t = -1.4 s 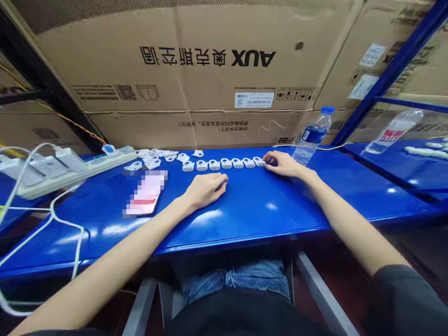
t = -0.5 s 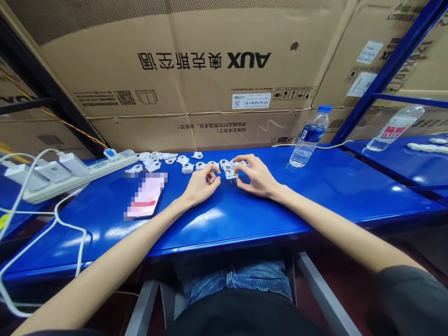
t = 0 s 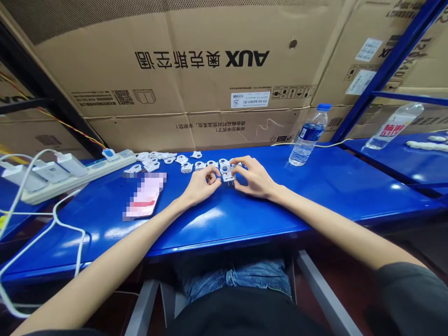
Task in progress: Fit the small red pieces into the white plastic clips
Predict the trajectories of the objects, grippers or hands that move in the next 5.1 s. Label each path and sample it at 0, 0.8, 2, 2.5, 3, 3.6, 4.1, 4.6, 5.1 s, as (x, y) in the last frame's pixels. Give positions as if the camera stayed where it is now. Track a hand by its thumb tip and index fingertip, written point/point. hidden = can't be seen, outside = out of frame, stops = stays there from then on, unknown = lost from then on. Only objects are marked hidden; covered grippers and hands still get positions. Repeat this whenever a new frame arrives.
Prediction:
white plastic clip: (227, 174) (226, 174) (256, 161) hidden hidden (258, 161) stops
white plastic clip: (247, 162) (247, 162) (247, 162) (246, 161) (235, 162) (225, 173) (236, 159) (246, 161) (245, 161)
left hand: (219, 180)/(220, 178) (218, 180)/(219, 180) (215, 188)/(217, 189) (215, 185)/(217, 185) (217, 177)/(218, 176) (219, 180)/(219, 179) (218, 180)/(219, 181) (214, 185)/(217, 186) (213, 181)/(216, 181)
right hand: (235, 180)/(231, 176) (235, 180)/(231, 177) (262, 162)/(259, 160) (251, 166)/(249, 165) (242, 168)/(238, 166) (233, 179)/(229, 177) (242, 165)/(239, 163) (251, 162)/(248, 162) (240, 170)/(238, 165)

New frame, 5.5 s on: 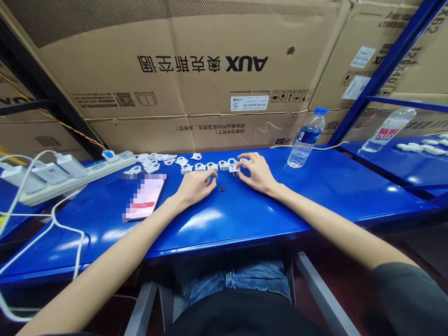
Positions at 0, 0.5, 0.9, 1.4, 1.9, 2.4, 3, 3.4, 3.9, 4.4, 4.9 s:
white plastic clip: (233, 165) (225, 173) (225, 173) (224, 174) (233, 160) (235, 164) hidden hidden hidden hidden hidden
right hand: (239, 172)/(237, 169) (233, 178)/(229, 177) (233, 178)/(228, 177) (232, 178)/(228, 178) (240, 165)/(237, 163) (240, 166)/(239, 165) (227, 171)/(226, 166) (229, 170)/(227, 165) (226, 177)/(222, 171) (224, 180)/(222, 173) (226, 176)/(225, 170)

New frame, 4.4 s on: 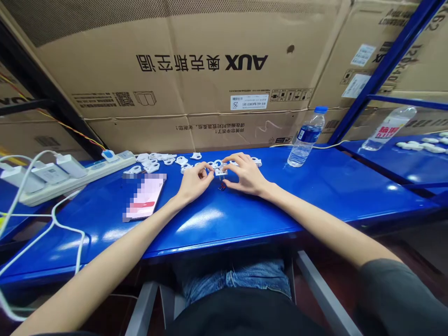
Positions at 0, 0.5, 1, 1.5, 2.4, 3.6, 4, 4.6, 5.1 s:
left hand: (212, 173)/(214, 174) (216, 176)/(216, 178) (214, 186)/(217, 188) (211, 182)/(214, 183) (208, 171)/(209, 169) (213, 176)/(213, 177) (214, 188)/(216, 188) (210, 185)/(211, 187) (209, 185)/(209, 188)
right hand: (224, 180)/(222, 172) (226, 176)/(225, 170) (228, 170)/(226, 165) (221, 171)/(220, 165) (219, 173)/(216, 166) (220, 173)/(217, 166) (219, 172)/(218, 166) (217, 172)/(216, 166) (203, 169)/(204, 169)

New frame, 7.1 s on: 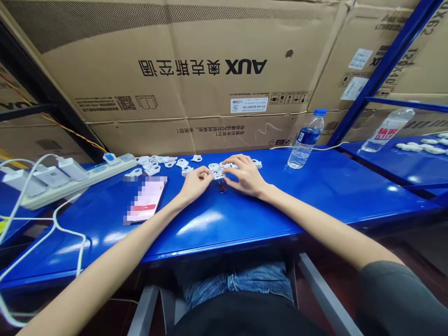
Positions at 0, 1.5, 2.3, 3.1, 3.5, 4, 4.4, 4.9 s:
white plastic clip: (217, 172) (222, 167) (202, 168) hidden hidden hidden hidden hidden
white plastic clip: (186, 171) (186, 171) (186, 171) (187, 171) (210, 167) (219, 168) stops
left hand: (212, 175)/(212, 179) (216, 189)/(216, 189) (217, 191)/(218, 192) (213, 184)/(211, 186) (206, 173)/(206, 174) (213, 176)/(214, 174) stops
right hand: (224, 176)/(223, 175) (228, 172)/(227, 171) (206, 169)/(206, 169) (192, 172)/(192, 172) (205, 171)/(204, 168) (228, 173)/(225, 172) stops

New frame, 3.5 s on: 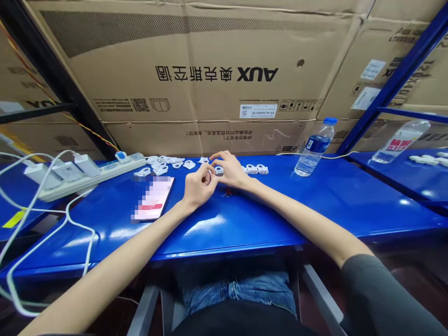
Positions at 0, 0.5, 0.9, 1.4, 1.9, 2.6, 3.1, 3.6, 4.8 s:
white plastic clip: (218, 170) (228, 172) (227, 173) (228, 173) (229, 170) (199, 169) (197, 173) stops
left hand: (213, 175)/(213, 176) (220, 179)/(220, 177) (219, 178)/(219, 178) (220, 178)/(220, 180) (220, 191)/(222, 192) (222, 187)/(223, 193) (221, 183)/(222, 188) (225, 208)/(216, 184) (145, 163)/(168, 141)
right hand: (211, 173)/(211, 171) (235, 177)/(231, 176) (233, 177)/(229, 177) (234, 177)/(231, 176) (235, 175)/(233, 174) (203, 171)/(203, 171) (204, 173)/(202, 169) (238, 208)/(241, 187) (322, 163)/(295, 146)

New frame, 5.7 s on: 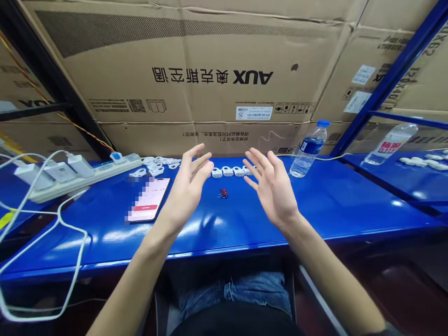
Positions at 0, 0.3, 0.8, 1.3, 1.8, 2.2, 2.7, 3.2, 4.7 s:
white plastic clip: (259, 170) (259, 170) (259, 170) (258, 170) (257, 165) (233, 172) (229, 176) stops
left hand: (209, 162)/(206, 144) (221, 204)/(215, 185) (224, 203)/(228, 193) (226, 193)/(227, 193) (229, 193)/(228, 194) (219, 175)/(215, 176) (218, 174)/(215, 173) (219, 175)/(221, 173) (222, 174)/(219, 174)
right hand: (273, 153)/(253, 142) (225, 207)/(230, 185) (244, 174)/(249, 155) (258, 178)/(256, 168) (256, 172)/(259, 166) (234, 184)/(234, 175) (230, 190)/(229, 180) stops

